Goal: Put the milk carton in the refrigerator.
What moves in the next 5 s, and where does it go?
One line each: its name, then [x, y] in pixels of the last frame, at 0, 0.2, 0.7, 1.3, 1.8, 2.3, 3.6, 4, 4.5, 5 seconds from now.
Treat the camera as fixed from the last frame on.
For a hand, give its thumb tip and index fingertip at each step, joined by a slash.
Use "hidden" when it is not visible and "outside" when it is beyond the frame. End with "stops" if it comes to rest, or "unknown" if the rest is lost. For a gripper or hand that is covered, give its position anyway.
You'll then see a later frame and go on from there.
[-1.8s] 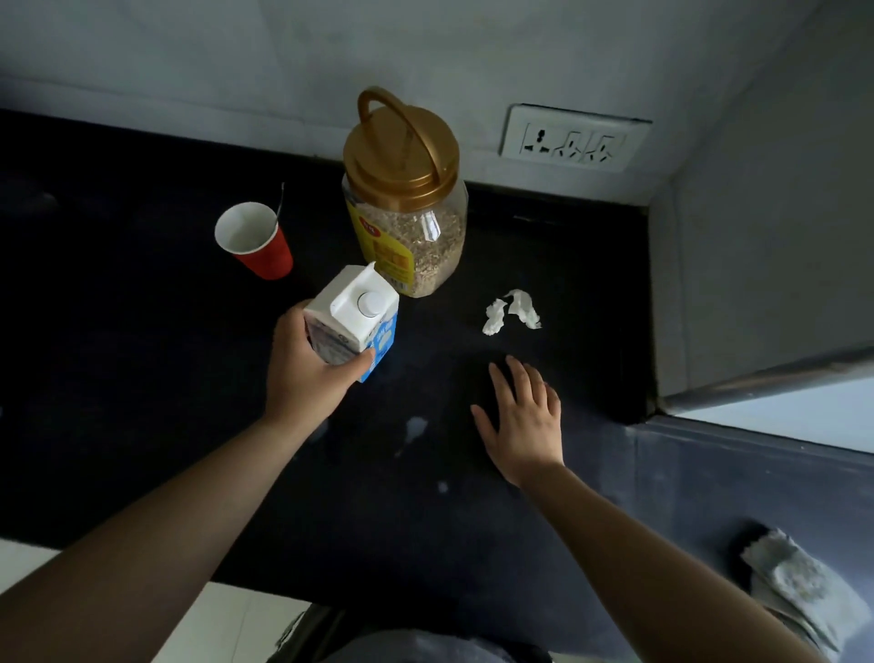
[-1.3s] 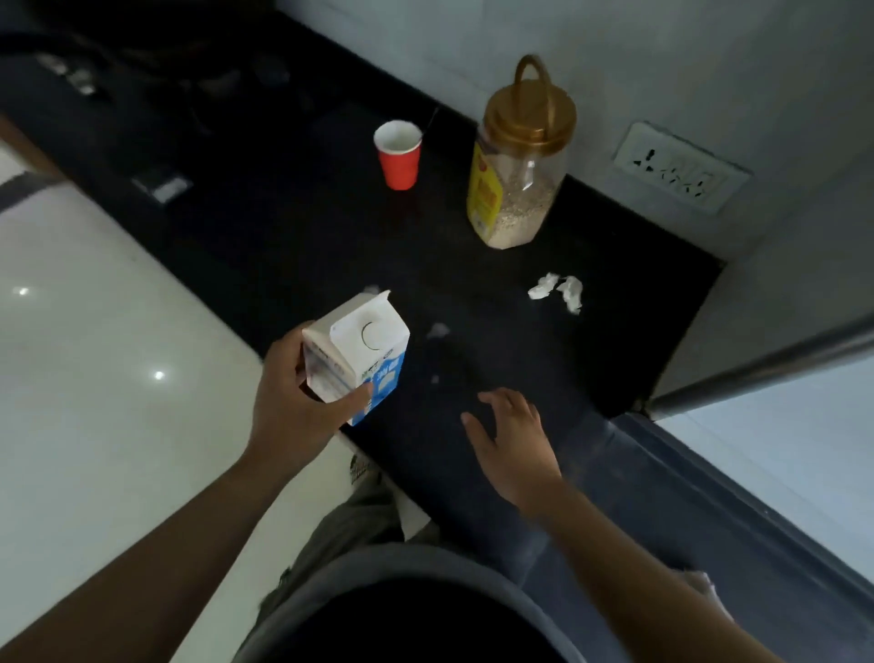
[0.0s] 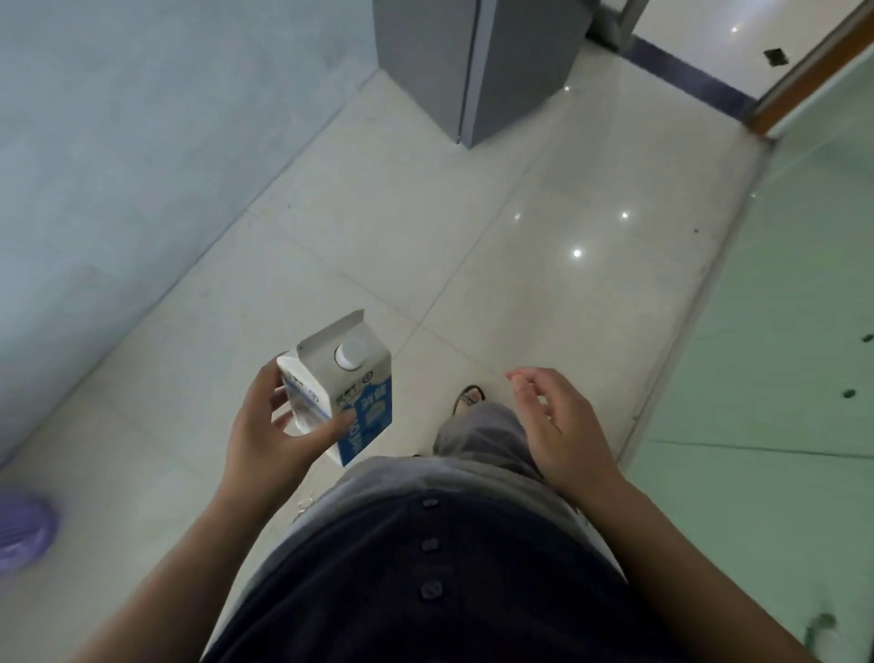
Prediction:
white and blue milk carton: [341, 387] [336, 275] outside outside outside outside outside outside outside outside
grey upper refrigerator door: [526, 14] [526, 14] [526, 14] [526, 14] [526, 14] outside outside outside outside outside
left hand: [359, 424]/[313, 360] [350, 303]/[311, 262] [368, 4]/outside outside outside outside outside outside outside outside
right hand: [516, 379]/[500, 375] [486, 272]/[479, 273] outside outside outside outside outside outside outside outside

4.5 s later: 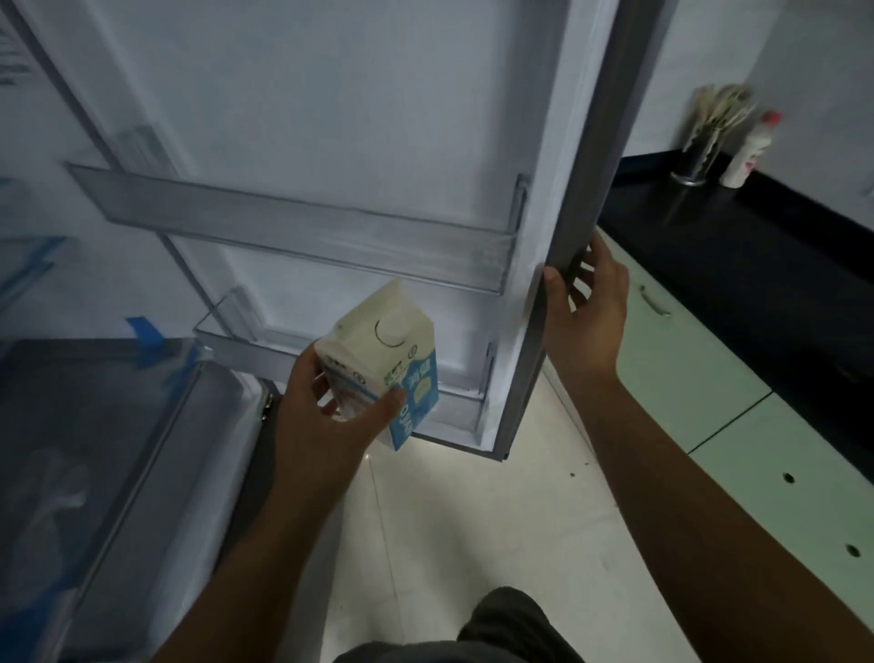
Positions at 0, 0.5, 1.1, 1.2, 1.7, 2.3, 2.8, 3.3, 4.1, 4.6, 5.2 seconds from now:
white and blue milk carton: [381, 365] [449, 401] [137, 530] outside outside outside outside outside stops
grey upper refrigerator door: [362, 185] [357, 233] [305, 218] [305, 218] [305, 218] [305, 218] [305, 218] [305, 218] [378, 114] [364, 143] [298, 203]
left hand: [401, 396]/[360, 349] [468, 421]/[421, 400] [189, 526]/[43, 570] [24, 524]/outside outside outside outside outside [378, 165]/[365, 169] [319, 206]/[307, 214] outside/[98, 303]
right hand: [554, 268]/[595, 228] [550, 325]/[551, 298] [230, 397]/[211, 360] [92, 381]/[87, 339] outside outside outside outside [466, 173]/[475, 166] [430, 248]/[437, 211] [259, 502]/[301, 409]

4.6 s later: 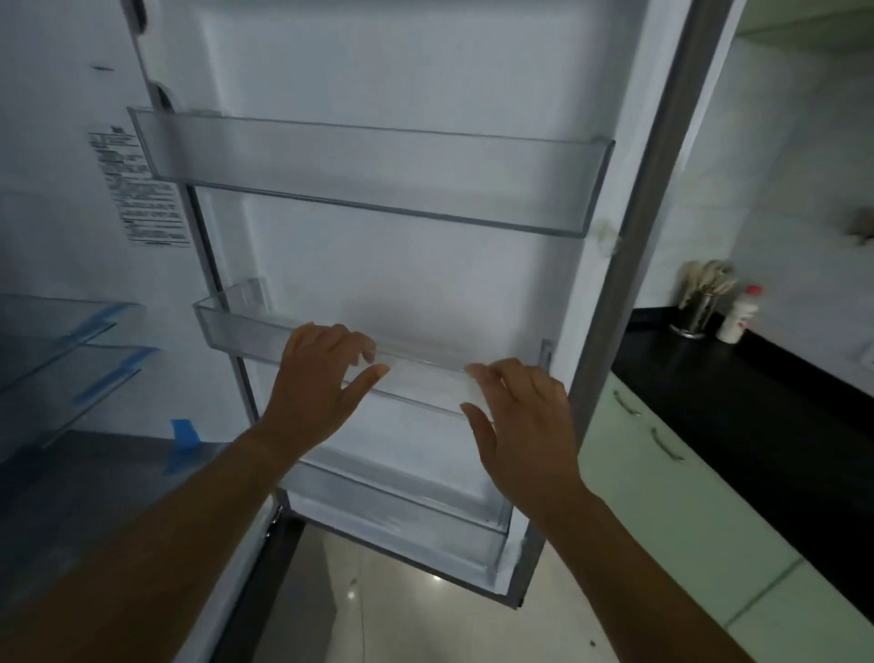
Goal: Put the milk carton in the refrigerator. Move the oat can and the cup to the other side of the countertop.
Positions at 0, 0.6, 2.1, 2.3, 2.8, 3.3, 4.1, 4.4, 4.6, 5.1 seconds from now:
grey upper refrigerator door: [410, 294] [364, 352] outside outside outside outside hidden hidden hidden hidden
left hand: [385, 359]/[370, 361] [150, 571]/[223, 432] unknown
right hand: [470, 400]/[476, 370] [362, 622]/[397, 545] outside unknown

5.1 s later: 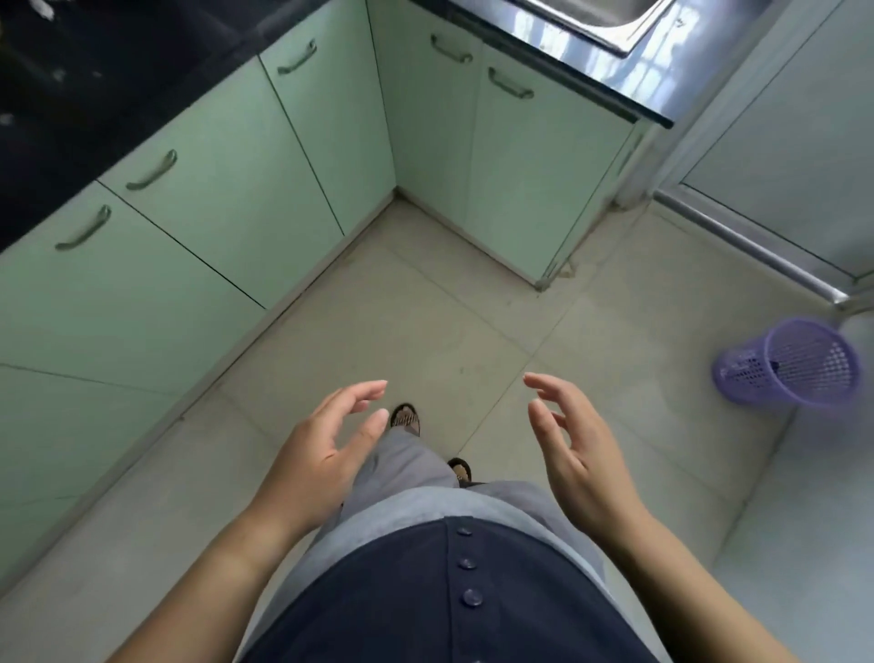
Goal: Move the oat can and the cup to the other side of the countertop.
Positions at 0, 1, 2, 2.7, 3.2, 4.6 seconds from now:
left hand: [381, 417]/[394, 385] [266, 62]/[273, 75] outside outside outside outside
right hand: [537, 404]/[521, 374] [341, 12]/[340, 37] outside outside outside outside

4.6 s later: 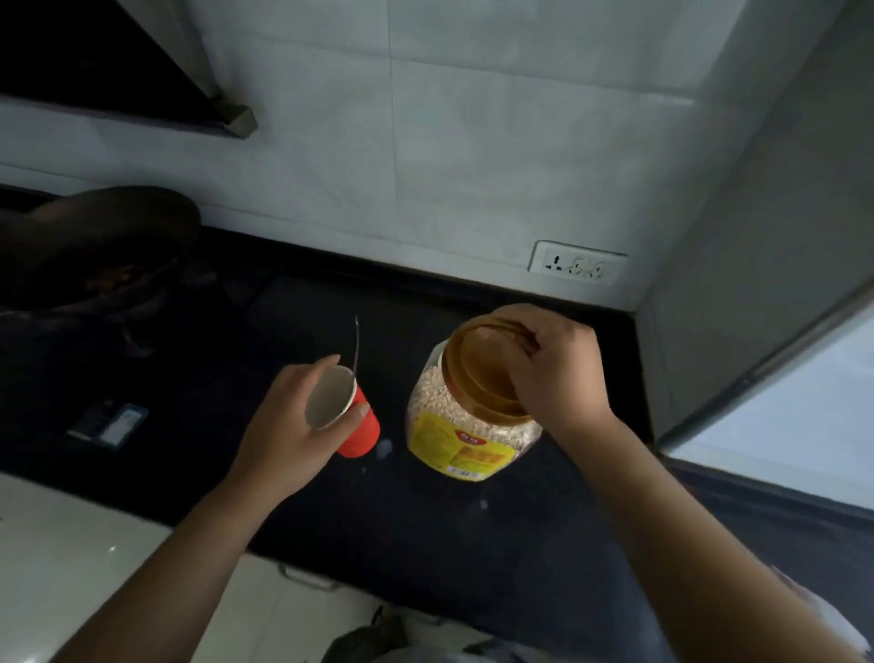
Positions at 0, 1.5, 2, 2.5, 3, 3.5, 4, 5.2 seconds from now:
oat jar with gold lid and yellow label: [475, 403] outside outside outside outside outside outside outside
red paper cup: [343, 411] hidden outside outside outside outside outside outside
metal spoon: [356, 358] hidden hidden outside outside outside outside outside
right hand: [489, 330]/[481, 321] outside outside outside outside outside outside outside

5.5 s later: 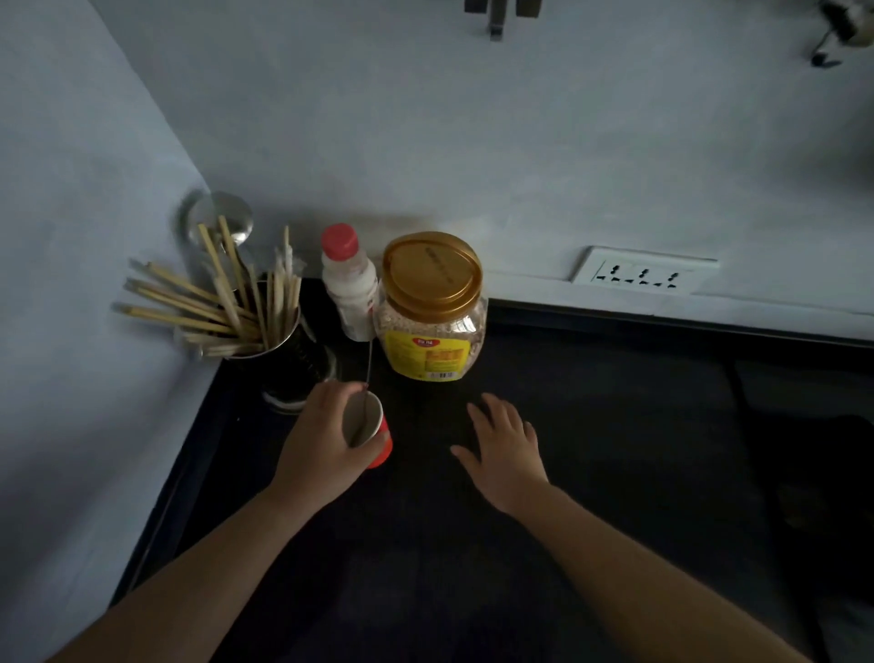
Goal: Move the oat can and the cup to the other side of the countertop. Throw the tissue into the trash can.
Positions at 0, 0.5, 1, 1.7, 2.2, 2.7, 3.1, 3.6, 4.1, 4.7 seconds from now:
red paper cup: [367, 428] [381, 385] [373, 393] [367, 397] [367, 397] [367, 397] [367, 397] [367, 397] hidden hidden
metal spoon: [369, 369] [414, 358] [403, 383] [388, 384] [324, 299] [285, 326] hidden hidden hidden hidden
left hand: [386, 436]/[366, 387] [401, 398]/[387, 354] [390, 418]/[366, 353] [310, 502]/[292, 455] [307, 505]/[294, 458] [304, 504]/[293, 461] [305, 505]/[293, 460] outside outside outside
right hand: [455, 444]/[471, 398] [458, 458]/[471, 410] [453, 443]/[470, 401] [393, 374]/[393, 390] [339, 282]/[334, 286] [284, 323]/[294, 329] [354, 425]/[365, 409] outside unknown

